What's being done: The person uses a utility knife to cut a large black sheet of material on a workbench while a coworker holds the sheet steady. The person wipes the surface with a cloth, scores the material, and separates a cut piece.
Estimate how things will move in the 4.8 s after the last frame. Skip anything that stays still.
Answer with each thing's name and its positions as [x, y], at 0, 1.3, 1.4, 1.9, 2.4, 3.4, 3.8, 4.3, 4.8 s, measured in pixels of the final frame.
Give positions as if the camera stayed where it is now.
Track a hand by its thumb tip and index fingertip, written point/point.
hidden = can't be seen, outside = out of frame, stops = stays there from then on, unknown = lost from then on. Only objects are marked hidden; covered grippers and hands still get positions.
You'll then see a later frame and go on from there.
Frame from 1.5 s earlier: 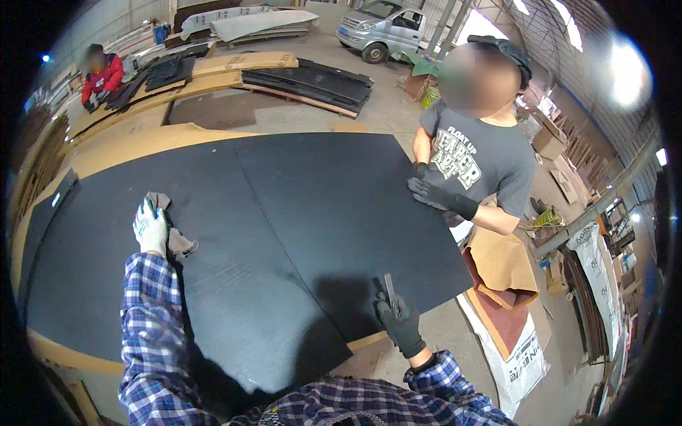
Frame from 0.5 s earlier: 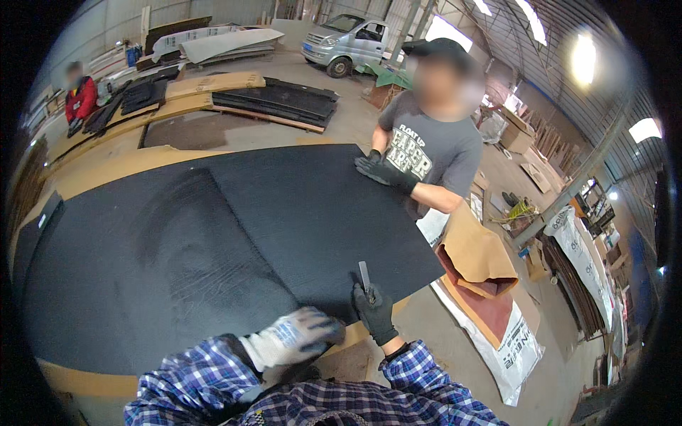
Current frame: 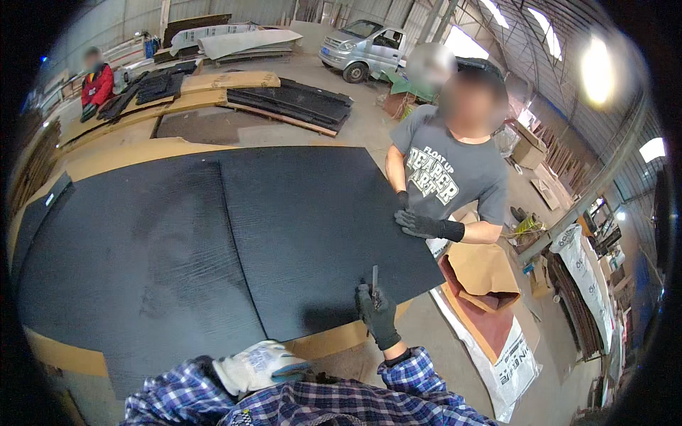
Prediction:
grey-brown wiping cloth: [298, 377] [304, 188] [346, 214] [335, 366] [301, 337] [339, 339] [229, 291] [109, 332] [139, 313]
utility knife: [375, 286] [432, 316] [430, 314] [494, 339] [448, 335] [422, 326] [365, 335] [226, 351] hidden
left hand: [296, 383]/[308, 365] [305, 184]/[303, 173] [346, 211]/[349, 199] [356, 380]/[385, 373] [302, 308]/[315, 297] [331, 342]/[340, 313] [216, 275]/[225, 256] [85, 327]/[84, 305] [124, 305]/[124, 281]
right hand: [360, 290]/[361, 298] [430, 312]/[427, 308] [425, 308]/[424, 304] [482, 324]/[470, 324] [434, 321]/[431, 316] [398, 327]/[400, 318] [346, 318]/[343, 322] [227, 346]/[218, 358] [260, 346]/[261, 349]

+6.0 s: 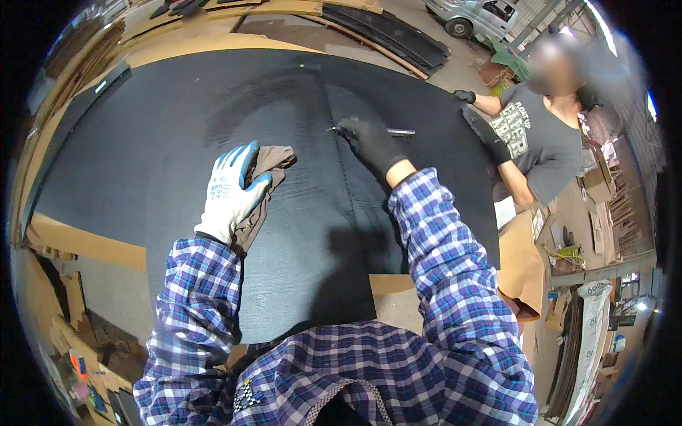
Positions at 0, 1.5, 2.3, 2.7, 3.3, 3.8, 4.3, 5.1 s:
grey-brown wiping cloth: [266, 181] [351, 135] [179, 312] [199, 308] [256, 313] [258, 315] [258, 315] [265, 168]
utility knife: [378, 132] hidden hidden hidden [402, 300] [389, 292] [421, 225] [303, 323]
smaller black rectangular panel: [272, 197] [272, 197] [252, 185] [261, 182] [301, 190] [308, 199] [299, 199] [329, 208]
left hand: [266, 178]/[251, 145] [355, 137]/[357, 126] [167, 296]/[158, 281] [196, 303]/[176, 288] [273, 324]/[234, 290] [272, 328]/[239, 286] [273, 328]/[240, 284] [268, 160]/[259, 122]
right hand: [350, 133]/[342, 127] [384, 377]/[387, 377] [376, 300]/[374, 284] [391, 274]/[393, 262] [402, 291]/[386, 296] [397, 298]/[388, 298] [435, 221]/[432, 204] [317, 333]/[303, 317]

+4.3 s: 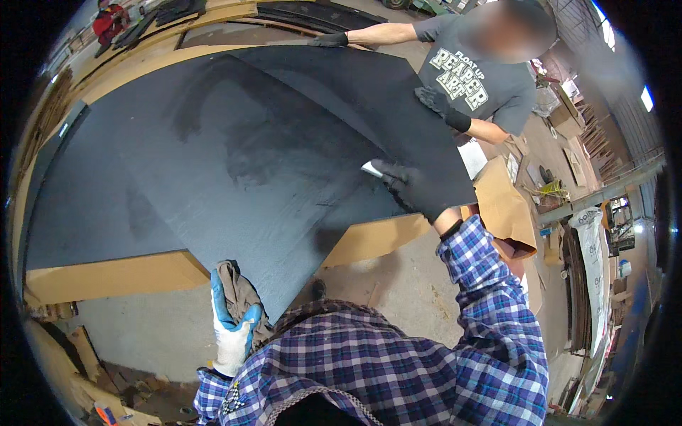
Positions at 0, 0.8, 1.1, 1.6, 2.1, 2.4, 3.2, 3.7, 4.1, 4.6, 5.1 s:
grey-brown wiping cloth: [241, 298] [218, 155] [328, 129] [332, 276] [207, 196] [213, 196] [315, 223] [302, 216] [257, 220] [258, 220] [249, 225]
utility knife: [382, 175] [288, 297] [312, 299] [345, 300] [320, 248] [341, 234] [424, 231] [432, 208] [433, 217] stops
smaller black rectangular panel: [254, 174] [271, 160] [271, 160] [271, 160] [257, 168] [264, 157] [263, 162] [249, 162] [245, 162] [242, 163] [254, 162]
left hand: [257, 307]/[217, 272] [218, 146]/[205, 115] [332, 138]/[327, 109] [312, 289]/[336, 257] [197, 217]/[188, 186] [210, 222]/[196, 190] [317, 249]/[307, 221] [303, 245]/[292, 217] [265, 251]/[246, 223] [265, 251]/[246, 224] [254, 257]/[237, 229]
right hand: [394, 168]/[386, 152] [304, 306]/[286, 291] [336, 321]/[330, 310] [359, 312]/[350, 304] [310, 266]/[311, 229] [334, 257]/[330, 249] [415, 235]/[415, 226] [423, 206]/[424, 203] [428, 206]/[423, 212] [429, 206]/[425, 213] [420, 214]/[422, 207]

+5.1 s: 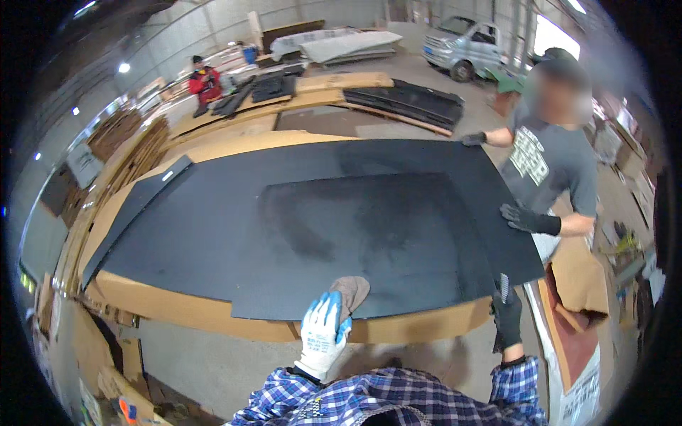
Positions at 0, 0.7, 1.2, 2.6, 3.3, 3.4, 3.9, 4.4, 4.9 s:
grey-brown wiping cloth: [347, 295] [339, 295] [265, 292] [239, 325] [317, 350] [363, 349] [232, 271] [264, 300] [331, 330]
utility knife: [503, 292] [505, 285] [493, 284] [456, 287] [400, 211] [396, 222] [381, 335] [416, 331] [484, 275]
smaller black rectangular panel: [359, 245] [390, 250] [390, 245] [337, 259] [309, 235] [317, 235] [326, 237] [344, 244] [365, 242]
left hand: [347, 322]/[337, 297] [333, 318]/[326, 292] [263, 312]/[250, 291] [249, 341]/[226, 324] [339, 369]/[343, 372] [367, 372]/[367, 365] [229, 268]/[219, 255] [265, 307]/[250, 289] [330, 345]/[317, 317]
right hand: [494, 292]/[496, 285] [500, 298]/[495, 295] [497, 289]/[491, 275] [459, 295]/[457, 279] [405, 215]/[398, 206] [401, 226]/[392, 216] [389, 343]/[370, 329] [426, 349]/[422, 336] [486, 283]/[483, 270]

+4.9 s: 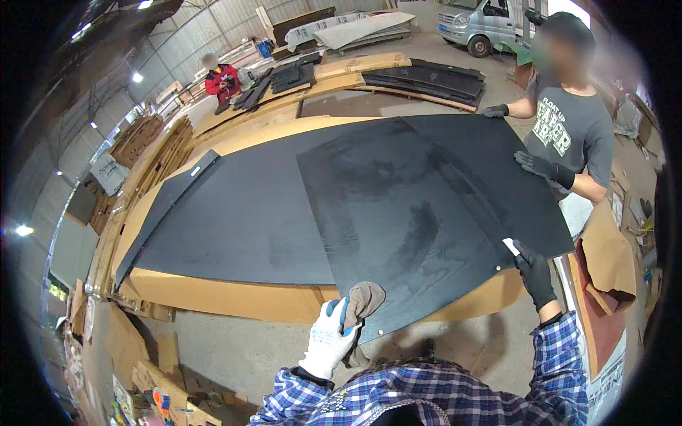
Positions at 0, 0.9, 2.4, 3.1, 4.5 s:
grey-brown wiping cloth: [361, 309] [316, 292] [411, 218] [407, 224] [407, 224]
utility knife: [514, 250] [391, 323] [515, 217] [492, 214] [493, 222]
left hand: [360, 324]/[348, 296] [323, 289]/[325, 278] [414, 214]/[395, 198] [376, 200]/[370, 194] [365, 205]/[361, 202]
right hand: [516, 259]/[513, 245] [403, 344]/[398, 321] [501, 218]/[499, 204] [482, 234]/[478, 236] [483, 244]/[480, 243]

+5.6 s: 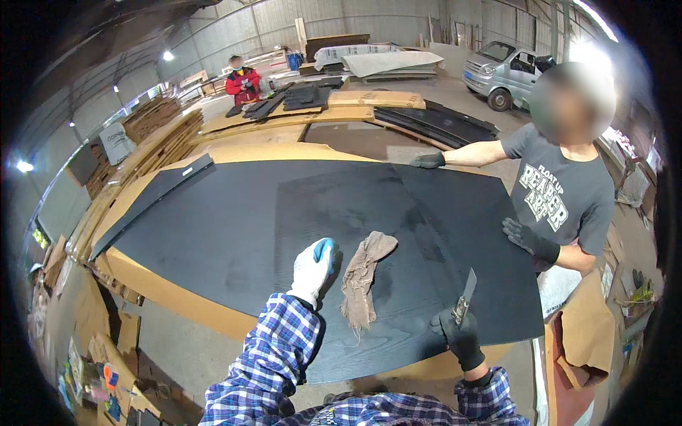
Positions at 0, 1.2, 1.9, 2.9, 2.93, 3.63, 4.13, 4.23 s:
grey-brown wiping cloth: [362, 277] [397, 184] [271, 236] [268, 266] [268, 268] [295, 238] [295, 245] [298, 250]
utility knife: [464, 301] [493, 356] [476, 324] [391, 313] [401, 307] [407, 199] [407, 209] [418, 227]
smaller black rectangular panel: [357, 264] [357, 264] [360, 267] [272, 248] [272, 248] [275, 245] [277, 253] [281, 261]
left hand: [331, 248]/[328, 244] [395, 186]/[393, 180] [270, 238]/[266, 230] [261, 287]/[261, 269] [260, 286]/[261, 269] [303, 241]/[293, 220] [306, 252]/[297, 230] [308, 264]/[301, 240]
right hand: [444, 317]/[442, 324] [459, 343]/[454, 353] [451, 330]/[451, 332] [379, 334]/[373, 326] [385, 326]/[380, 320] [399, 209]/[402, 211] [401, 220]/[405, 222] [413, 242]/[416, 242]

